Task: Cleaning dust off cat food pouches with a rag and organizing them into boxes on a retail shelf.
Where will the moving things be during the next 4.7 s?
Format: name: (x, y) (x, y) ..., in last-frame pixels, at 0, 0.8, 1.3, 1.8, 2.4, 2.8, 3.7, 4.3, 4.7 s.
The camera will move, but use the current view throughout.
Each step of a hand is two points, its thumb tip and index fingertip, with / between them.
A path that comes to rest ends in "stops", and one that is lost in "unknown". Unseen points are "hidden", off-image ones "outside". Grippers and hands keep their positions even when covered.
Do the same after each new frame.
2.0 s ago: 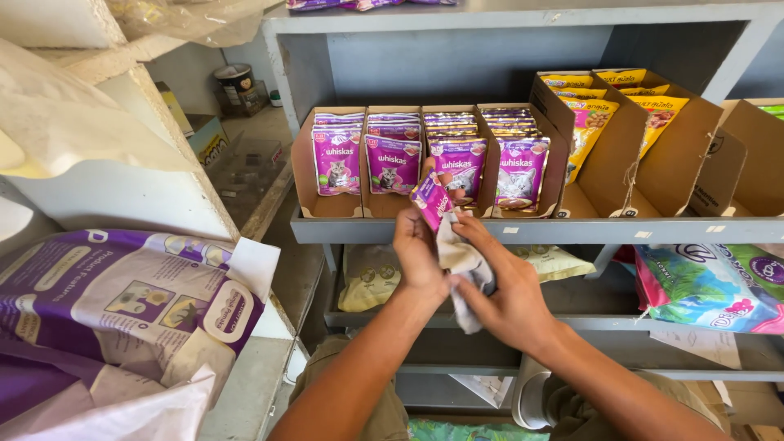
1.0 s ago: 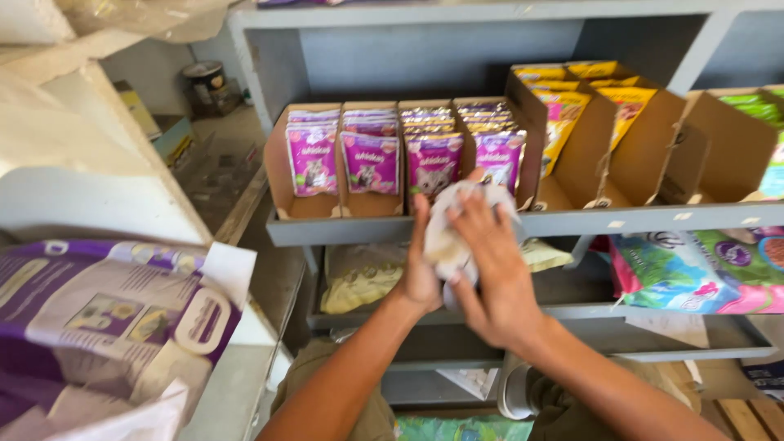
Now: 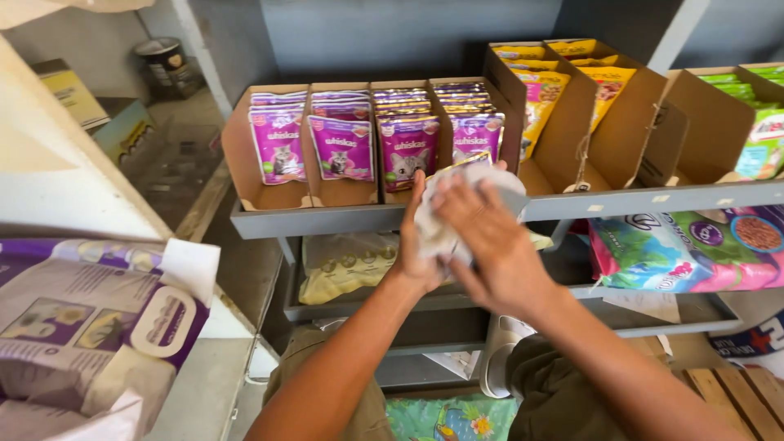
grey rag with striped lining: (451, 216) (447, 209) (448, 217) (440, 219) (437, 235) (453, 218) (433, 212) (421, 232) (417, 244)
gold-edged purple Whiskas pouch: (458, 178) (431, 215) (433, 177) (425, 225) (436, 187) (436, 223) (421, 206) (418, 181) (405, 184)
left hand: (416, 179)/(467, 173) (402, 165)/(456, 163) (411, 158)/(462, 162) (405, 175)/(451, 162) (383, 177)/(454, 161) (409, 182)/(459, 173) (379, 168)/(435, 157) (378, 166)/(437, 148) (349, 169)/(399, 133)
right hand: (448, 246)/(442, 195) (442, 236)/(435, 186) (437, 244)/(432, 199) (441, 241)/(435, 194) (431, 259)/(415, 212) (455, 234)/(446, 187) (433, 239)/(421, 197) (423, 254)/(409, 212) (416, 265)/(400, 229)

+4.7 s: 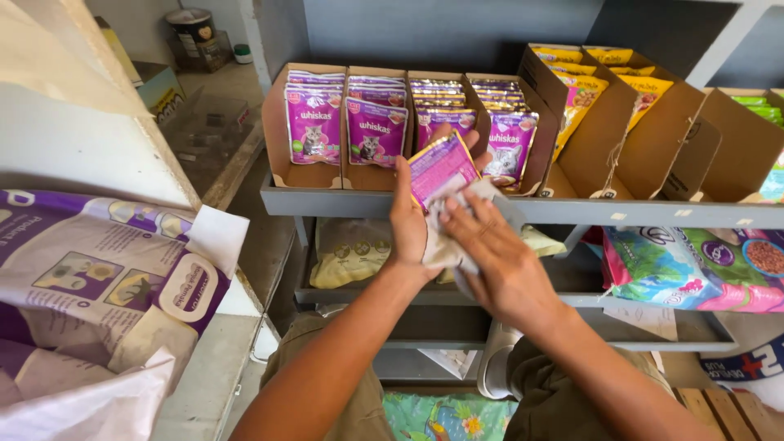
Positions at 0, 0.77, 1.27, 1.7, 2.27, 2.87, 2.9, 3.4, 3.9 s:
grey rag with striped lining: (453, 238) (476, 230) (449, 252) (572, 203) (456, 239) (463, 240) (464, 244) (529, 255) (463, 275)
gold-edged purple Whiskas pouch: (445, 178) (429, 181) (429, 174) (451, 189) (470, 176) (473, 167) (477, 165) (486, 221) (482, 69)
left hand: (393, 157)/(443, 127) (388, 149)/(424, 113) (379, 148)/(417, 111) (411, 159)/(455, 127) (423, 167)/(484, 148) (409, 165)/(471, 137) (404, 168)/(470, 136) (504, 207)/(499, 152) (420, 85)/(424, 80)
right hand: (450, 259)/(438, 221) (469, 256)/(458, 216) (462, 264)/(450, 220) (525, 237)/(549, 175) (453, 261)/(454, 204) (453, 255)/(481, 187) (449, 260)/(482, 188) (509, 259)/(513, 244) (477, 283)/(462, 261)

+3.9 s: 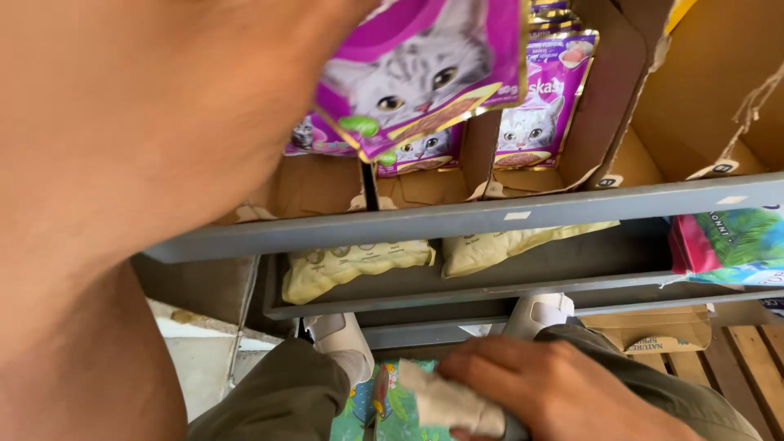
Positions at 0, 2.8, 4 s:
grey rag with striped lining: (451, 402) (576, 331) (514, 210)
purple Whiskas Junior kitten pouch: hidden outside (417, 156)
right hand: (474, 417)/(449, 372) (579, 375)/(572, 337) (471, 162)/(494, 184)

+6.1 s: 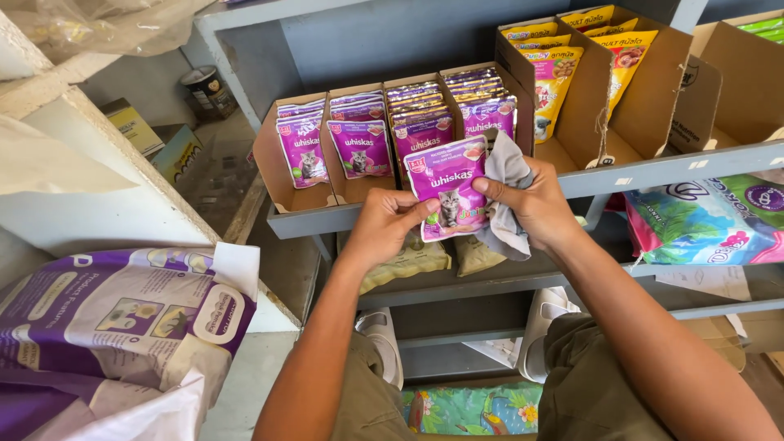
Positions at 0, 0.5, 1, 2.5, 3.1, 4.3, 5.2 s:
grey rag with striped lining: (506, 198) (517, 191) (515, 190) (421, 198) (414, 217) (390, 251) (417, 225)
purple Whiskas Junior kitten pouch: (448, 187) (464, 175) (469, 153) hidden hidden (426, 186) (399, 211)
left hand: (434, 202)/(440, 198) (442, 210)/(440, 200) (431, 194)/(433, 184) (381, 166)/(445, 153) (399, 173)/(454, 146) (401, 179)/(457, 139) (406, 203)/(449, 164)
right hand: (469, 183)/(483, 183) (486, 168)/(493, 162) (495, 155)/(496, 146) (424, 239)/(446, 162) (422, 269)/(402, 206) (404, 287)/(386, 233) (415, 263)/(407, 210)

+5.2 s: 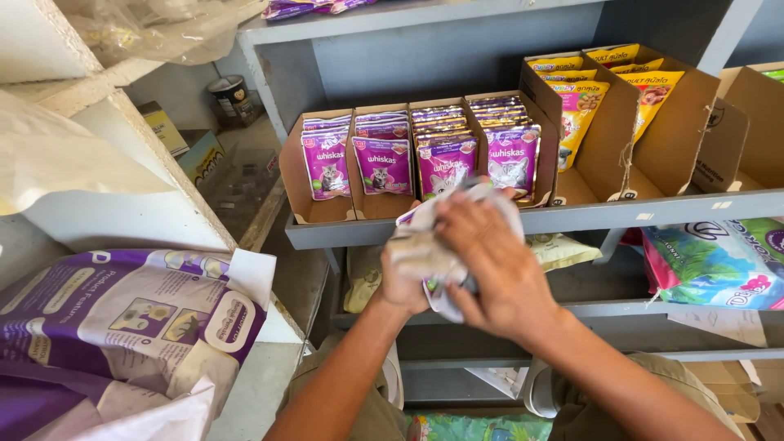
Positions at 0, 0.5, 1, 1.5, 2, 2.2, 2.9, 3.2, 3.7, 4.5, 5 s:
grey rag with striped lining: (443, 247) (438, 257) (434, 271) (450, 252) (453, 255) (439, 271) (454, 247) (450, 243) (416, 276) (408, 295) (544, 223)
purple Whiskas Junior kitten pouch: (423, 233) (435, 222) (428, 215) (439, 227) (426, 230) (436, 219) (425, 238) (424, 252) (450, 215) (421, 223) (412, 231)
left hand: (431, 226)/(474, 191) (423, 202)/(466, 192) (382, 189)/(477, 180) (399, 197)/(469, 181) (360, 195)/(452, 169) (384, 203)/(461, 174) (373, 206)/(463, 179) (423, 224)/(476, 176) (433, 208)/(490, 187) (372, 191)/(432, 159) (344, 192)/(419, 161)
right hand: (438, 285)/(435, 233) (448, 286)/(443, 230) (433, 315)/(420, 265) (445, 288)/(441, 235) (444, 279)/(443, 235) (444, 288)/(440, 242) (438, 282)/(437, 240) (442, 275)/(437, 234) (435, 305)/(424, 257) (423, 331)/(411, 273) (606, 199)/(551, 166)

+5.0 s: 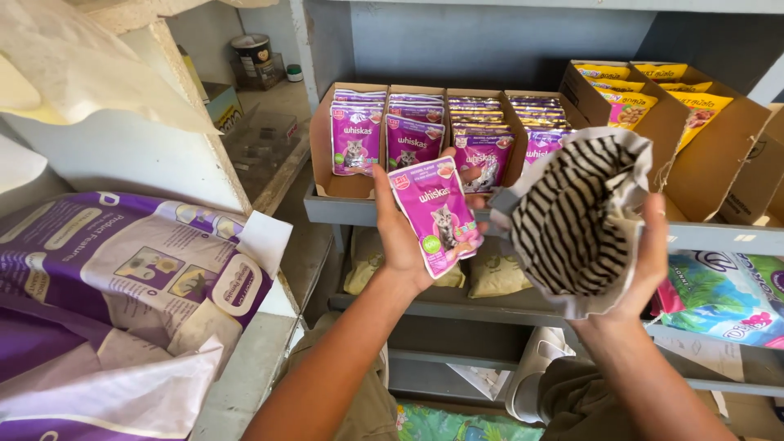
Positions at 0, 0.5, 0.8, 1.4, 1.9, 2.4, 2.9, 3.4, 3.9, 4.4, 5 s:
grey rag with striped lining: (576, 220) (461, 250) (454, 251) (451, 269) (474, 240) (451, 258) (457, 258) (463, 247) (450, 261) (436, 276) (431, 285)
purple Whiskas Junior kitten pouch: (435, 216) (468, 194) (452, 199) (458, 208) (451, 210) (452, 208) (433, 218) (441, 224) (441, 206) (432, 204) (421, 208)
left hand: (372, 167)/(450, 144) (424, 179)/(496, 164) (406, 170)/(484, 146) (410, 172)/(486, 151) (436, 200)/(496, 146) (423, 194)/(487, 148) (387, 181)/(471, 132) (409, 187)/(478, 138) (404, 179)/(469, 136) (400, 177)/(453, 135) (384, 177)/(439, 129)
right hand: (649, 201)/(588, 164) (467, 281)/(462, 223) (443, 304)/(431, 252) (440, 309)/(431, 260) (448, 285)/(445, 228) (442, 296)/(438, 241) (455, 289)/(457, 233) (458, 277)/(461, 225) (445, 305)/(438, 247) (440, 309)/(425, 260) (435, 317)/(424, 265)

